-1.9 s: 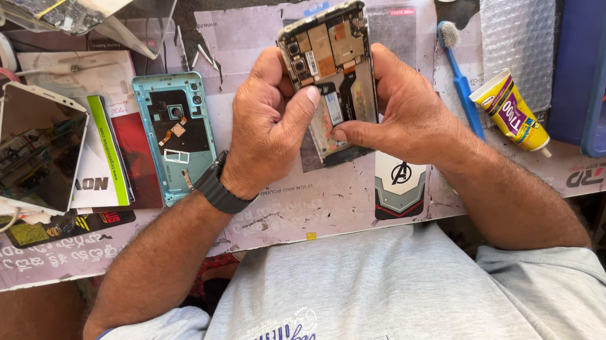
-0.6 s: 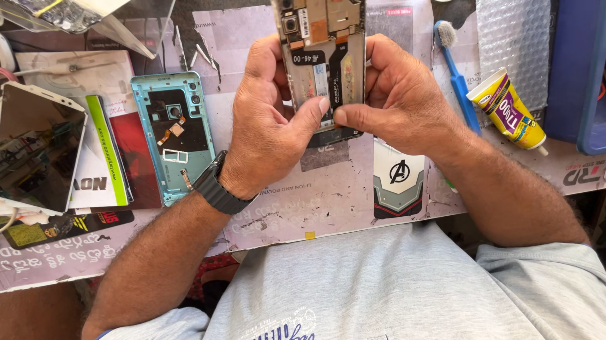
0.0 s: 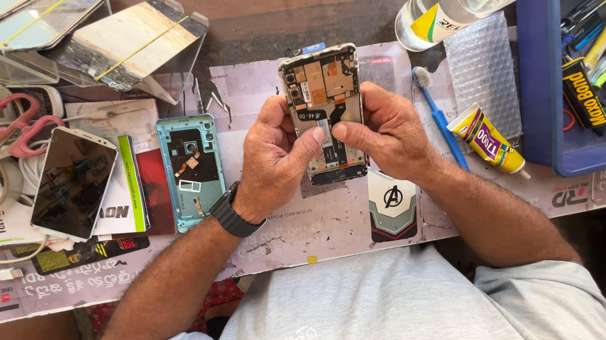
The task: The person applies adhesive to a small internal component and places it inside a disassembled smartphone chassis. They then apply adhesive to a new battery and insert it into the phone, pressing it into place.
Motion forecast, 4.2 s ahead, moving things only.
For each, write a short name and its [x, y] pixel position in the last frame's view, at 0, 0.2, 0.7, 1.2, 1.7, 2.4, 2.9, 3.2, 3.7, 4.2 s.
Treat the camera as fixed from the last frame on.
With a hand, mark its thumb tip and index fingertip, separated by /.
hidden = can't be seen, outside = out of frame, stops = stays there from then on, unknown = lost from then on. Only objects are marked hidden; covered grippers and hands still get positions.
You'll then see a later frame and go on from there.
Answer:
open smartphone chassis: [324, 115] [327, 119] [333, 134] [331, 132] [329, 158] [356, 219] [358, 217] [355, 214] [358, 219] [342, 195]
left hand: [319, 133]/[312, 107] [323, 137]/[317, 112] [322, 141]/[321, 118] [311, 126]/[312, 125] [316, 130]/[307, 115] [342, 199]/[329, 158] [343, 189]/[336, 162] [338, 179]/[330, 159] [327, 169]/[328, 144] [343, 152]/[320, 142]
right hand: [341, 130]/[335, 113] [342, 122]/[332, 105] [346, 124]/[334, 106] [343, 128]/[331, 105] [327, 136]/[321, 118] [346, 208]/[347, 158] [356, 186]/[348, 161] [358, 181]/[344, 162] [360, 160]/[348, 152] [360, 159]/[360, 139]

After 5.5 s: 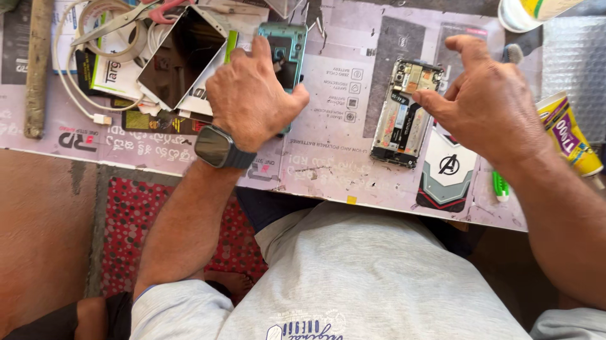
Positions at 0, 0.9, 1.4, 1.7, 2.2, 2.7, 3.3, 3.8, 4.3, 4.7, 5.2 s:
teal phone back cover: [283, 66] [272, 66] [285, 78] [313, 88] stops
black phone battery: hidden [287, 116] [374, 112] [464, 88] [471, 105] [471, 119] [455, 117] [457, 121] [426, 110] [478, 129] [479, 130]
left hand: [298, 87]/[256, 42] [280, 82]/[248, 35] [298, 99]/[260, 60] [337, 87]/[302, 59] [453, 113]/[461, 99] [451, 101]/[482, 83] [400, 100]/[381, 76] [382, 114]/[366, 111] [389, 101]/[386, 98] [453, 127]/[465, 104] [444, 112]/[441, 112]
right hand: [420, 98]/[454, 49] [295, 140]/[303, 90] [389, 148]/[383, 88] [516, 106]/[449, 74] [537, 97]/[453, 101] [503, 122]/[478, 75] [466, 118]/[456, 108] [468, 122]/[459, 112] [436, 116]/[441, 100] [487, 110]/[450, 119] [503, 106]/[431, 102]

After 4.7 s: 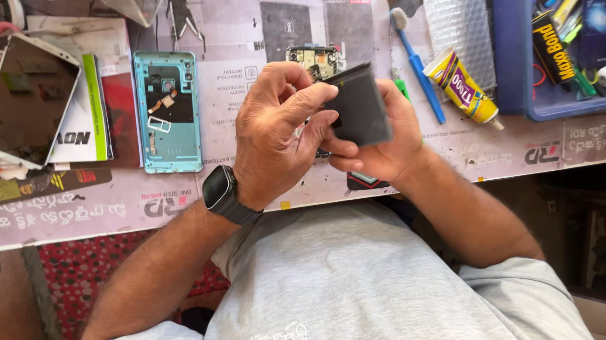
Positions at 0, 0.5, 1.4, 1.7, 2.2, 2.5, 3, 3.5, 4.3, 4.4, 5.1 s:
black phone battery: [358, 107] [366, 104] [333, 97] [313, 109] [311, 109] [314, 108] [310, 112] stops
left hand: [331, 113]/[330, 89] [317, 100]/[314, 100] [288, 131]/[278, 109] [296, 141]/[289, 104] [306, 158]/[296, 118] [294, 142]/[279, 101] [300, 156]/[295, 117] [306, 158]/[297, 119] [306, 162]/[294, 115] [306, 164]/[294, 116] [305, 153]/[284, 98]
right hand: [368, 82]/[331, 103] [381, 74]/[311, 88] [340, 86]/[347, 65] [317, 98]/[329, 75] [317, 100]/[332, 82] [323, 96]/[334, 81] [318, 104]/[335, 80] [318, 102]/[334, 84] [319, 102]/[337, 68] [321, 101]/[339, 63] [331, 77]/[334, 74]

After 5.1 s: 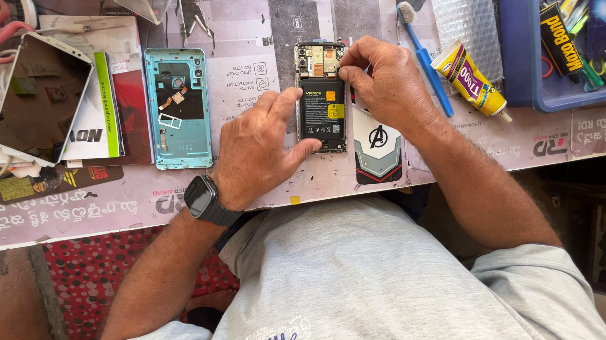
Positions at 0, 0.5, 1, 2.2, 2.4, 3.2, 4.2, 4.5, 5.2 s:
black phone battery: [322, 109] [323, 109] [326, 109] [327, 112] [269, 75] [361, 126] [368, 131] stops
yellow T7000 glue tube: [469, 80] [469, 80] [469, 80] [469, 80] [469, 80] [466, 84] [455, 119] [465, 114] [438, 109]
small white glue cap: [507, 117] [507, 117] [507, 117] [507, 117] [507, 117] hidden [374, 151] [377, 116] [369, 118]
left hand: [316, 146]/[295, 91] [310, 87]/[305, 55] [310, 85]/[305, 55] [318, 110]/[326, 94] [256, 75]/[264, 57] [362, 114]/[355, 106] [393, 160]/[388, 142] [393, 120]/[379, 120] [378, 122]/[360, 119]
right hand: [341, 69]/[343, 66] [345, 73]/[346, 59] [344, 71]/[348, 67] [361, 110]/[367, 89] [340, 153]/[344, 109] [491, 98]/[512, 68] [430, 134]/[435, 118] [444, 120]/[440, 98] [426, 112]/[417, 95]

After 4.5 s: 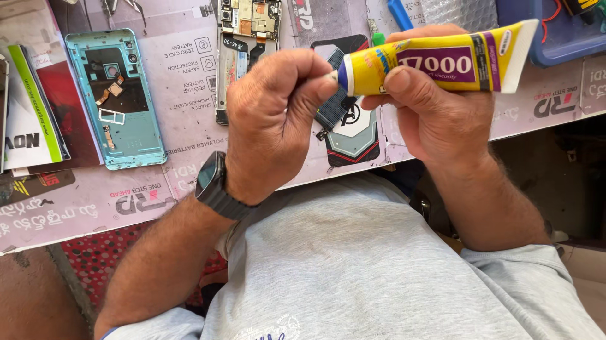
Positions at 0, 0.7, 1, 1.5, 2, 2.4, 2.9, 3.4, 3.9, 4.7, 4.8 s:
black phone battery: [336, 99] [336, 99] [336, 99] [336, 99] [337, 87] [337, 88] stops
yellow T7000 glue tube: [436, 64] [410, 57] [426, 42] [418, 64] [383, 80] [383, 81] [379, 77] [388, 67] [385, 67] [395, 54] [408, 38]
small white glue cap: [332, 76] [322, 76] [310, 70] hidden hidden hidden hidden hidden hidden hidden hidden
left hand: [334, 82]/[321, 82] [327, 84]/[309, 83] [323, 82]/[302, 86] [309, 141]/[305, 132] [311, 143]/[305, 130] [311, 144]/[306, 132] [311, 144]/[307, 133] [312, 144]/[307, 133] stops
right hand: [404, 75]/[403, 46] [393, 66]/[384, 45] [417, 48]/[402, 38] [384, 80]/[399, 61] [356, 92]/[370, 74] [356, 93]/[368, 77] [354, 86]/[365, 73] [360, 79]/[373, 65] [363, 73]/[373, 60] [372, 63]/[385, 47] [379, 52]/[390, 38]

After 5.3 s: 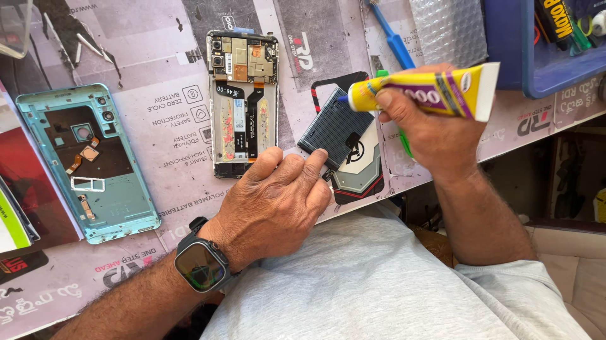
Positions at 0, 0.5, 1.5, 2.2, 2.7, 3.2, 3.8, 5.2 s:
yellow T7000 glue tube: [423, 93] [418, 103] [436, 142] [431, 146] [444, 133] [445, 126] [458, 108] [384, 131]
right hand: [385, 94]/[398, 81] [384, 104]/[393, 89] [399, 147]/[410, 126] [397, 148]/[408, 130] [405, 135]/[413, 120] [409, 129]/[417, 115] [421, 110]/[432, 98] [348, 133]/[355, 117]

